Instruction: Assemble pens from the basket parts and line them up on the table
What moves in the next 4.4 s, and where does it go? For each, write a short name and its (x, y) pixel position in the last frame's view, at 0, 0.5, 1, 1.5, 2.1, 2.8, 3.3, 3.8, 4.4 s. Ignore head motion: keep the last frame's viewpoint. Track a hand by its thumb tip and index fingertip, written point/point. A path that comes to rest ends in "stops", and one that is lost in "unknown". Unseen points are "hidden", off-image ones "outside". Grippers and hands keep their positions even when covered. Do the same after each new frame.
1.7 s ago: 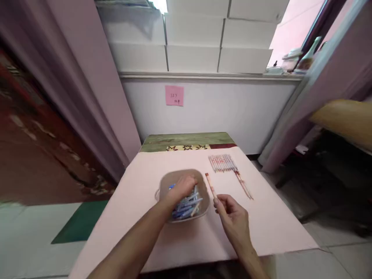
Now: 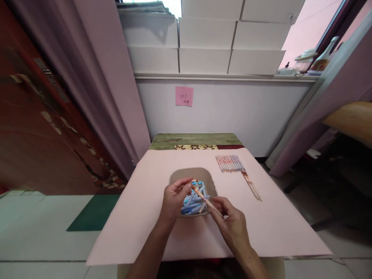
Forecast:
peach pen with brown top: (206, 201) (206, 199) (243, 182) (244, 180) (246, 180) (247, 186) stops
peach upper pen barrel with brown end: hidden hidden (191, 180) (191, 180) (191, 180) (191, 180) hidden hidden (167, 177)
left hand: (193, 185)/(193, 179) (196, 184)/(190, 173) (153, 198)/(148, 195) (155, 200)/(153, 198) (155, 200)/(154, 199) (152, 197)/(150, 196) (168, 175)/(169, 174) (187, 175)/(191, 168) (169, 168)/(169, 172)
right hand: (211, 208)/(211, 202) (212, 206)/(211, 206) (251, 191)/(251, 192) (249, 185)/(250, 188) (249, 185)/(251, 187) (200, 178)/(199, 179) (188, 182)/(191, 180) (191, 173)/(190, 175) (185, 183)/(186, 185)

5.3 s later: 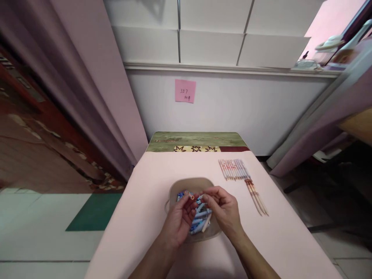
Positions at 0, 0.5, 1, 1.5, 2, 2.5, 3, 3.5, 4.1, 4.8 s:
peach upper pen barrel with brown end: (190, 195) (190, 200) (175, 196) (178, 198) (179, 198) (174, 194) (169, 196) (169, 196) (168, 196) (185, 198)
left hand: (190, 193)/(190, 194) (190, 198)/(190, 200) (173, 196)/(173, 196) (175, 198)/(176, 199) (182, 198)/(181, 201) (172, 193)/(173, 194) (166, 195)/(167, 197) (168, 196)/(168, 197) (166, 196)/(166, 197) (182, 196)/(183, 196)
right hand: (205, 196)/(204, 194) (195, 204)/(192, 196) (197, 197)/(196, 198) (211, 190)/(209, 191) (211, 192)/(210, 191) (188, 204)/(188, 206) (187, 206)/(187, 208) (197, 197)/(198, 198) (182, 197)/(183, 191) (191, 204)/(188, 200)

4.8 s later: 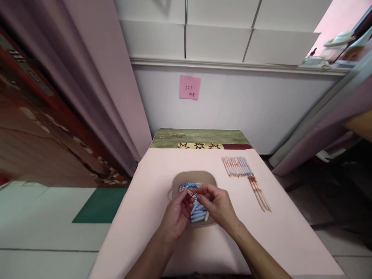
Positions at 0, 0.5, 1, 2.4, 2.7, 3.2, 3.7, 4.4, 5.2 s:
peach upper pen barrel with brown end: (189, 192) (191, 193) (181, 190) (176, 191) (178, 191) (188, 192) (190, 193) (171, 188) (171, 193)
left hand: (187, 190)/(189, 190) (191, 190)/(191, 192) (181, 190)/(182, 190) (175, 189)/(176, 190) (177, 190)/(178, 190) (188, 190)/(188, 191) (190, 193)/(191, 193) (168, 187)/(170, 186) (171, 192)/(172, 192)
right hand: (197, 197)/(194, 193) (196, 199)/(194, 198) (209, 179)/(210, 179) (199, 194)/(201, 192) (201, 188)/(200, 187) (197, 196)/(189, 192) (198, 199)/(192, 194) (213, 184)/(209, 182) (198, 189)/(197, 191)

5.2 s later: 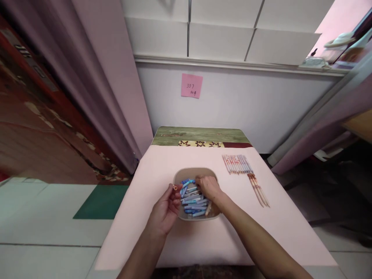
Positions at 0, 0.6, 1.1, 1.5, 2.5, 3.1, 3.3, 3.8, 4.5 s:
peach upper pen barrel with brown end: (174, 188) (178, 187) (191, 192) (192, 196) (200, 205) (200, 206) (200, 208) (206, 216) (199, 212)
peach lower pen barrel: (209, 208) (206, 210) (199, 189) (200, 201) (210, 212) (209, 215) (209, 220) (218, 232) (216, 226)
white pen refill: hidden hidden (215, 205) (217, 220) (243, 247) (221, 239) (215, 230) (222, 238) (207, 218)
left hand: (174, 186)/(176, 187) (178, 187)/(177, 185) (189, 191)/(189, 189) (191, 196)/(193, 193) (200, 205)/(201, 200) (200, 206)/(201, 202) (199, 207)/(202, 204) (205, 214)/(207, 211) (199, 211)/(200, 209)
right hand: (199, 185)/(198, 187) (208, 211)/(206, 210) (206, 196)/(205, 193) (209, 214)/(209, 202) (237, 248)/(233, 239) (226, 234)/(215, 227) (216, 225)/(215, 212) (221, 224)/(215, 221) (224, 227)/(218, 220)

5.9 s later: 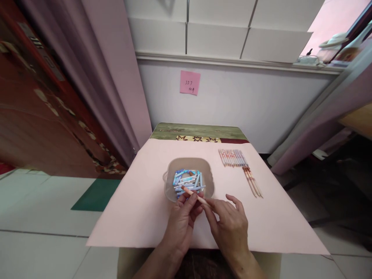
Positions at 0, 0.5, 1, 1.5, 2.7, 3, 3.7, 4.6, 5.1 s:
right hand: (208, 204)/(205, 201) (207, 206)/(208, 198) (213, 205)/(211, 211) (215, 208)/(212, 214) (204, 213)/(208, 206) (213, 210)/(208, 219) (208, 207)/(205, 209) (202, 210)/(202, 208) (202, 206)/(200, 206)

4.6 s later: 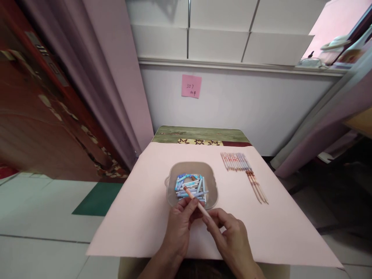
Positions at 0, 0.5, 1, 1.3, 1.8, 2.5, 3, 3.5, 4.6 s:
peach upper pen barrel with brown end: (189, 194) (194, 191) (216, 172) (215, 164) (209, 161) (196, 169) (199, 172) (213, 171) (246, 175)
peach lower pen barrel: (204, 212) (205, 209) (222, 194) (221, 184) (216, 180) (205, 184) (204, 185) (219, 185) (251, 184)
left hand: (198, 199)/(199, 202) (204, 197)/(204, 203) (193, 174)/(195, 177) (195, 176)/(198, 180) (195, 169)/(197, 169) (190, 157)/(191, 155) (194, 159)/(192, 159) (199, 158)/(195, 156) (148, 191)/(144, 189)
right hand: (206, 219)/(206, 217) (207, 215)/(204, 214) (221, 187)/(217, 188) (220, 177)/(217, 183) (215, 173)/(212, 181) (205, 187)/(203, 193) (203, 189)/(204, 191) (220, 184)/(219, 187) (252, 186)/(254, 185)

